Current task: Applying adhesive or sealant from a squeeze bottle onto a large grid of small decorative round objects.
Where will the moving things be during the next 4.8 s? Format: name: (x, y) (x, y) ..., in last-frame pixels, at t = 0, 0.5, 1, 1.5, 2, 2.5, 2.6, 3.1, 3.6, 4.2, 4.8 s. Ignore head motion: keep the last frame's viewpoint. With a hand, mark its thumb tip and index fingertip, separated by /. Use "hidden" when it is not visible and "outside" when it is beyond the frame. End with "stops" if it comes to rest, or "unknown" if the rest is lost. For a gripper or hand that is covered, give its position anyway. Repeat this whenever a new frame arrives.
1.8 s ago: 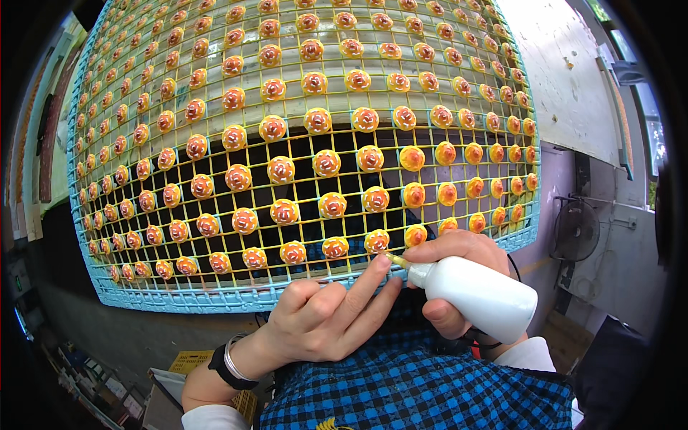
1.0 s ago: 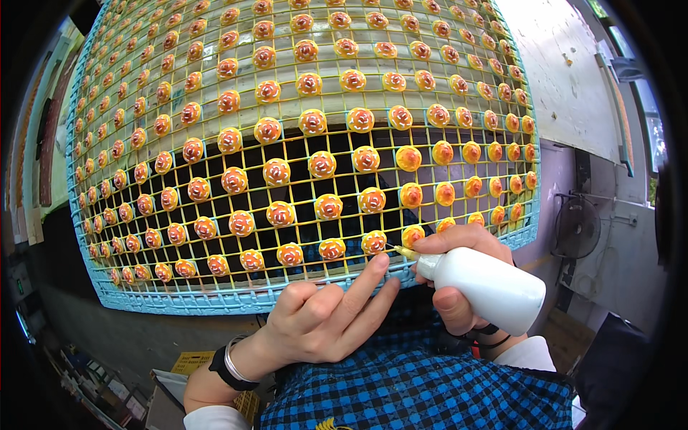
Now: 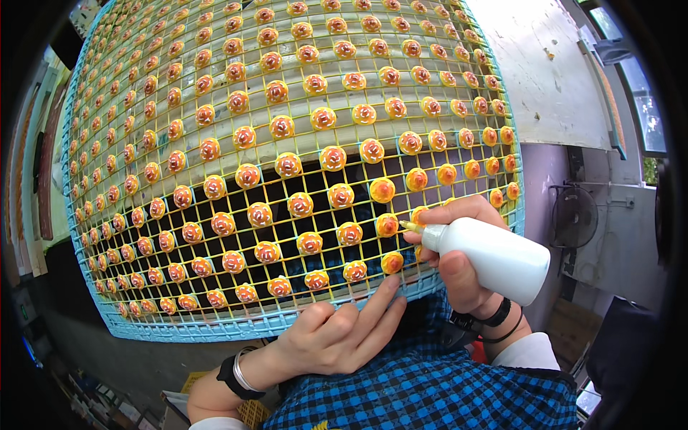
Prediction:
white squeeze bottle: (489, 257) (486, 257) (488, 215) (480, 222) (483, 224) (479, 225) (479, 225) (474, 226) (480, 228) (485, 228) (491, 227)
right hand: (435, 257)/(429, 224) (424, 260)/(426, 222) (424, 212)/(424, 193) (411, 222)/(416, 193) (415, 226)/(416, 199) (413, 228)/(417, 196) (413, 229)/(417, 195) (409, 232)/(413, 199) (418, 234)/(418, 203) (422, 235)/(422, 202) (433, 230)/(431, 204)

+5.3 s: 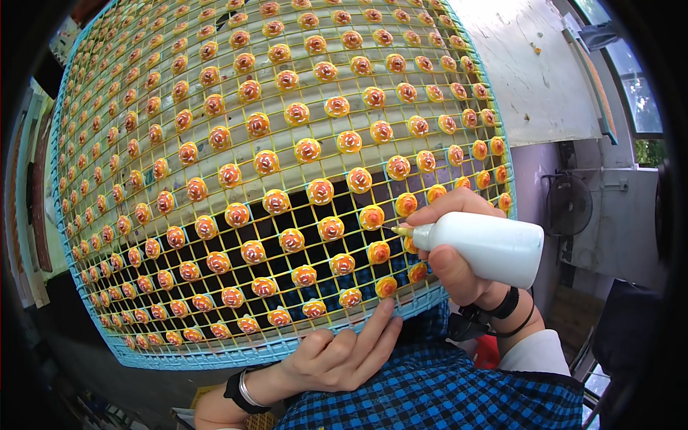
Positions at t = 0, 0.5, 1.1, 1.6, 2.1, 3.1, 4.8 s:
right hand: (419, 253)/(419, 225) (423, 240)/(423, 219) (426, 238)/(422, 213) (406, 246)/(409, 214) (412, 237)/(412, 213) (412, 253)/(413, 220) (421, 250)/(417, 222)

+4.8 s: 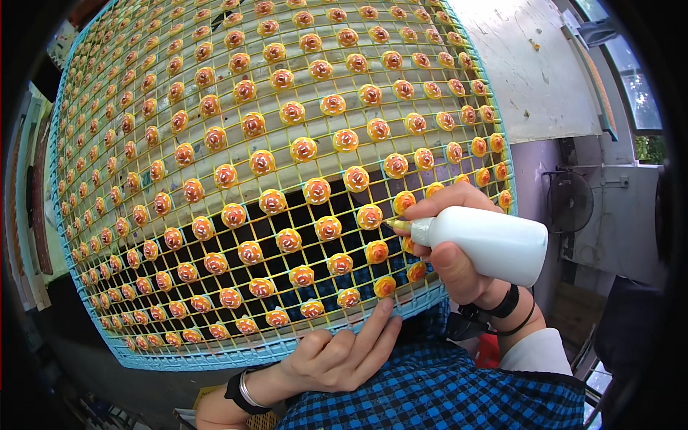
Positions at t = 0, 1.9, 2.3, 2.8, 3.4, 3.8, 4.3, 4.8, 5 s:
white squeeze bottle: (483, 243) (484, 239) (499, 262) (478, 248) (497, 256) (493, 280) (480, 275) (477, 275) (475, 276)
left hand: (381, 331)/(393, 318) (380, 331)/(394, 318) (406, 323)/(415, 294) (407, 316)/(402, 276) (409, 319)/(398, 277) (411, 317)/(400, 275) (412, 316)/(393, 279) stops
right hand: (420, 250)/(416, 221) (421, 244)/(418, 221) (445, 272)/(439, 230) (413, 256)/(413, 222) (437, 271)/(431, 220) (441, 298)/(431, 242) (421, 286)/(419, 260) (416, 286)/(416, 261) (414, 290)/(414, 258)

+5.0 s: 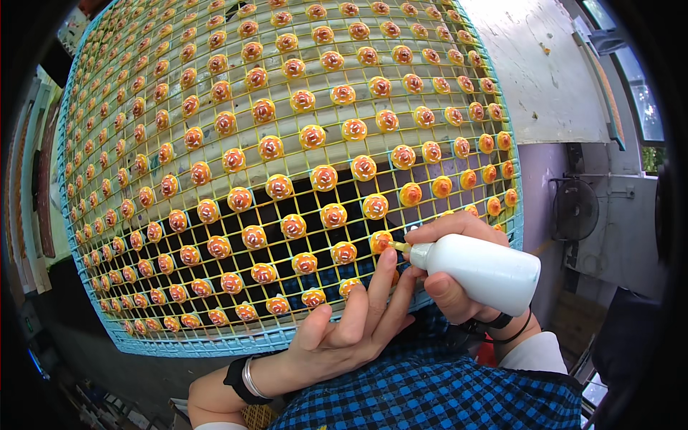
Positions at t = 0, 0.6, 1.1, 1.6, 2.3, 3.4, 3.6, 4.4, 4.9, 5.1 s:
white squeeze bottle: (478, 271) (476, 273) (484, 274) (481, 275) (488, 267) (492, 263) (490, 262) (493, 260) (485, 260) (487, 259)
right hand: (417, 281)/(418, 250) (413, 290)/(416, 247) (421, 290)/(423, 256) (420, 286)/(423, 260) (431, 274)/(433, 258) (440, 267)/(433, 246) (441, 265)/(432, 239) (437, 264)/(432, 241) (427, 262)/(424, 239) (432, 259)/(427, 239)

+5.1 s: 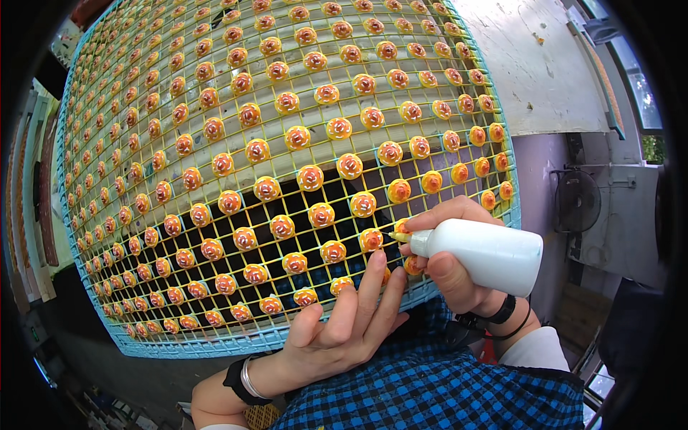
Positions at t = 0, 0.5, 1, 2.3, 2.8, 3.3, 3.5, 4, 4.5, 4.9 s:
white squeeze bottle: (479, 255) (481, 260) (481, 260) (478, 265) (481, 264) (480, 264) (511, 269) (488, 300) (473, 307) (470, 307)
right hand: (421, 256)/(418, 236) (433, 274)/(421, 232) (424, 267)/(417, 240) (419, 278)/(416, 248) (422, 273)/(421, 254) (423, 273)/(424, 255) (468, 286)/(444, 247) (444, 316)/(430, 270) (415, 319)/(418, 279) (414, 320)/(418, 278)

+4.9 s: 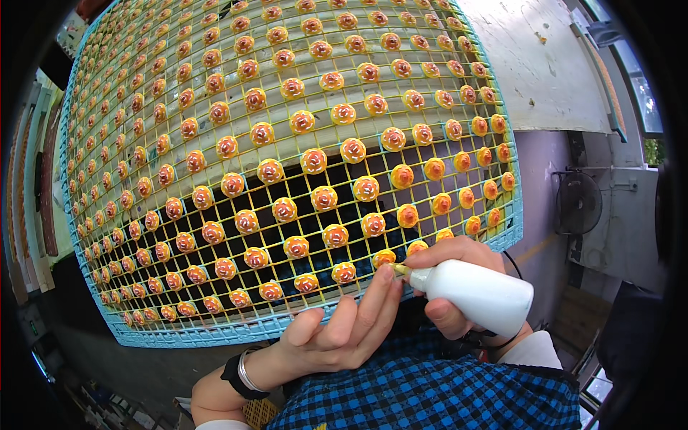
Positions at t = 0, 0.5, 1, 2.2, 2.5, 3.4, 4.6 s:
white squeeze bottle: (474, 295) (482, 286) (491, 286) (486, 285) (492, 288) (487, 294) (473, 300)
right hand: (417, 307)/(420, 265) (427, 295)/(424, 264) (442, 295)/(435, 256) (434, 297)/(430, 262) (444, 299)/(436, 260) (435, 308)/(434, 274) (413, 316)/(417, 270)

